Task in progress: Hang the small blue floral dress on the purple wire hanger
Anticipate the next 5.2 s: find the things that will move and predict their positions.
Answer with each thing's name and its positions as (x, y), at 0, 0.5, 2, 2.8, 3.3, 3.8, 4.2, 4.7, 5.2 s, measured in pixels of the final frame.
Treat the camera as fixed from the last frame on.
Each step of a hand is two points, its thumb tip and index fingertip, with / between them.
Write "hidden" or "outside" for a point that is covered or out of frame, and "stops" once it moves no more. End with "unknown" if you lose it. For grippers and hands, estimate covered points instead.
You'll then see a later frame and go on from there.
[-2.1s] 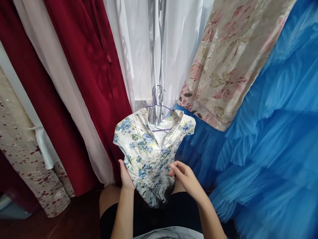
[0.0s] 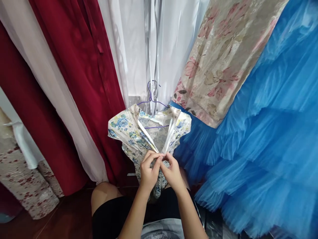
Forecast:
small blue floral dress: (150, 146) (152, 144) (162, 143) (162, 138) (161, 142) (155, 158) (163, 145) (145, 174) (166, 181)
left hand: (160, 158)/(164, 156) (155, 99)/(155, 101) (121, 129)/(117, 132) (124, 130)/(125, 128) unknown
right hand: (158, 160)/(160, 160) (160, 161)/(164, 164) (163, 138)/(162, 143) (161, 148)/(162, 153) (161, 151)/(166, 157) (167, 168)/(165, 166) (156, 173)/(147, 162) (148, 200)/(151, 200) (188, 177)/(190, 173)

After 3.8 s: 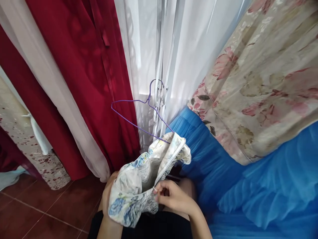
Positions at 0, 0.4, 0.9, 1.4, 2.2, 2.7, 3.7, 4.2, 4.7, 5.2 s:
small blue floral dress: (144, 183) (154, 174) (127, 201) (148, 221) (148, 164) (143, 146) (100, 178) (131, 166) (133, 165) (141, 160)
purple wire hanger: (147, 112) (147, 112) (147, 112) (147, 112) (147, 112) (147, 112) (98, 131) (158, 117) (146, 112) (146, 112)
left hand: (122, 177)/(130, 171) (144, 192)/(147, 199) (121, 224)/(137, 217) (126, 222)/(126, 214) (120, 164)/(120, 168) (119, 113)/(124, 111) (131, 120)/(135, 129) (154, 132)/(160, 131) (120, 168)/(129, 160) (131, 172)/(132, 164)
right hand: (156, 199)/(155, 196) (131, 217)/(125, 195) outside outside/(178, 235) (176, 123)/(176, 123) (175, 122)/(175, 124) (144, 144)/(145, 126) (204, 151)/(199, 153) (189, 137)/(186, 144) (141, 177)/(140, 191)

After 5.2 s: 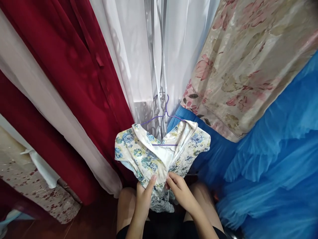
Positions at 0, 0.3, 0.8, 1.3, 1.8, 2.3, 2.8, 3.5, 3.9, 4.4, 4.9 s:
small blue floral dress: (159, 163) (166, 159) (163, 159) (168, 149) (170, 153) (167, 144) (189, 165) (172, 179) (160, 155) (161, 155) (159, 160)
left hand: (155, 176)/(151, 169) (163, 184)/(157, 176) (172, 187)/(173, 192) (166, 160)/(166, 156) (166, 126)/(167, 127) (127, 130)/(130, 131) (179, 151)/(180, 155) (148, 168)/(144, 164) (134, 133)/(132, 135) (135, 135)/(129, 139) (140, 129)/(139, 128)
right hand: (165, 176)/(167, 188) (169, 180)/(170, 189) (170, 150)/(169, 155) (176, 124)/(177, 133) (169, 125)/(168, 132) (167, 150)/(171, 155) (200, 157)/(194, 164) (190, 156)/(196, 160) (184, 134)/(178, 126) (184, 140)/(177, 138) (183, 145)/(175, 143)

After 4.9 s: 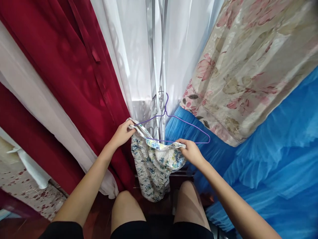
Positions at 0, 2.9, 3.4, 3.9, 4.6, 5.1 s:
small blue floral dress: (155, 163) hidden (132, 45) (130, 38) outside outside
purple wire hanger: (167, 123) hidden hidden outside stops
right hand: (181, 147)/(173, 144) outside (241, 16)/(220, 58) (136, 21)/(143, 54) unknown

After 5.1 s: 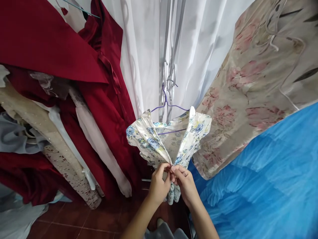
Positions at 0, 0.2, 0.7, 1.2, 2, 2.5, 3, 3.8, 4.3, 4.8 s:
small blue floral dress: (168, 147) (170, 147) (165, 147) (159, 141) (167, 148) (175, 186) (189, 177) (169, 146) (161, 141) (163, 145)
left hand: (169, 171)/(171, 169) (170, 170)/(171, 172) (158, 175)/(160, 175) (160, 126)/(165, 122) (135, 136)/(134, 137) (188, 161)/(190, 165) (173, 178)/(168, 182) (138, 141)/(137, 141) (123, 121)/(128, 114) (131, 108)/(132, 105)
right hand: (172, 167)/(171, 175) (173, 164)/(172, 172) (170, 120)/(169, 125) (169, 125)/(167, 131) (166, 146)/(169, 154) (174, 173)/(172, 164) (203, 159)/(203, 161) (192, 118)/(192, 120) (191, 123)/(193, 126) (198, 121)/(193, 124)

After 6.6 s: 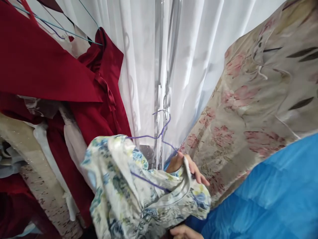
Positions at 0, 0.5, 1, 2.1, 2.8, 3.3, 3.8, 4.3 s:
small blue floral dress: hidden hidden (154, 179) (163, 169) (157, 177) (162, 168) (164, 219) (212, 233)

